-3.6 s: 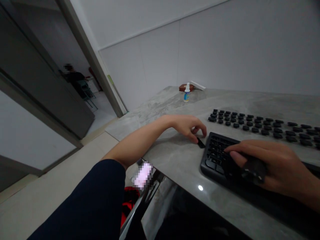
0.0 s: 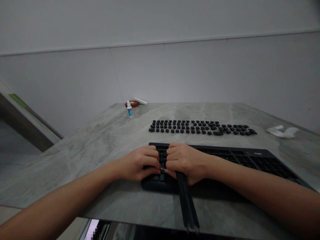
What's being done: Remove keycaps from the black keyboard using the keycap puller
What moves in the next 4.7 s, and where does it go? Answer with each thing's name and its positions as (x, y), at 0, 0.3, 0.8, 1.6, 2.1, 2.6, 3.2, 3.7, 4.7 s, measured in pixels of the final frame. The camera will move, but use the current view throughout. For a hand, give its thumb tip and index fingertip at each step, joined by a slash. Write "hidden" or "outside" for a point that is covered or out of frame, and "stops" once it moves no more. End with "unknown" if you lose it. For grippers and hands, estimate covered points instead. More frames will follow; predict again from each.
black keycap puller tool: (185, 197) (176, 196) (171, 186) (172, 172) (170, 158) (172, 162) (176, 160) (191, 149) (199, 133)
left hand: (160, 170)/(161, 174) (161, 170)/(160, 173) (161, 168)/(161, 173) (162, 164)/(161, 169) (163, 172)/(167, 174) (162, 173)/(164, 174) (164, 172)/(165, 174) (166, 165)/(170, 160) (160, 136)/(158, 135)
right hand: (168, 172)/(173, 174) (173, 178)/(172, 177) (171, 177)/(174, 175) (169, 170)/(179, 172) (168, 165)/(179, 168) (171, 166)/(181, 168) (172, 164)/(183, 166) (173, 150)/(188, 158) (181, 133)/(191, 145)

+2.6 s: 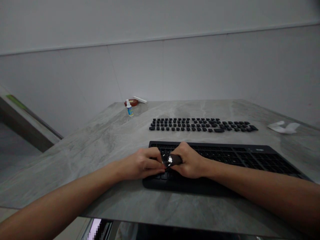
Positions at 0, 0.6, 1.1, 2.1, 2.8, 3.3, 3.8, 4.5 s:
black keycap puller tool: (174, 160) (177, 158) (192, 147) (200, 131) (203, 130) (190, 134) (170, 174) (156, 176)
long black keycap: (143, 155) (143, 155) (143, 155) (143, 155) (143, 155) (143, 138) (146, 149) (145, 150)
left hand: (164, 171)/(166, 173) (165, 171)/(167, 173) (168, 163)/(171, 158) (160, 134)/(159, 134) (142, 159)/(144, 154) (147, 143)/(147, 142) (149, 156)/(149, 151) (148, 158)/(149, 154)
right hand: (173, 165)/(183, 167) (173, 162)/(184, 165) (175, 148)/(189, 156) (182, 131)/(192, 143) (181, 131)/(192, 144) (174, 137)/(186, 146) (165, 156)/(161, 156) (160, 164)/(159, 165)

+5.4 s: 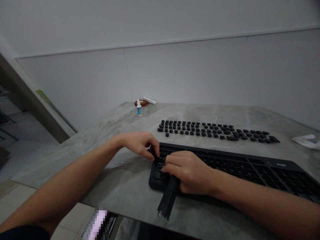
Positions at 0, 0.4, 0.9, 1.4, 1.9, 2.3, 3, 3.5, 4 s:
black keycap puller tool: (170, 192) (169, 193) (169, 202) (178, 168) (167, 168) (166, 166) (163, 168) (176, 159) (170, 182)
right hand: (174, 174)/(166, 175) (175, 175)/(167, 175) (165, 174)/(170, 183) (175, 154)/(167, 152) (164, 161)/(162, 159) (165, 160)/(162, 159) (165, 161)/(162, 162) (170, 151)/(165, 149) (176, 168)/(167, 167)

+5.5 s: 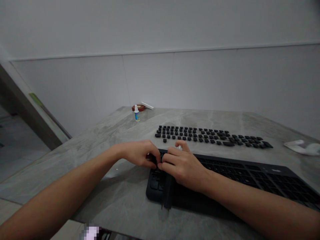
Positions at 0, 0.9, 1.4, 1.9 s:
black keycap puller tool: (169, 187) (173, 193) (168, 194) (167, 195)
right hand: (161, 164)/(162, 168) (166, 169)/(159, 169) (166, 168)/(158, 166) (167, 170)/(160, 170)

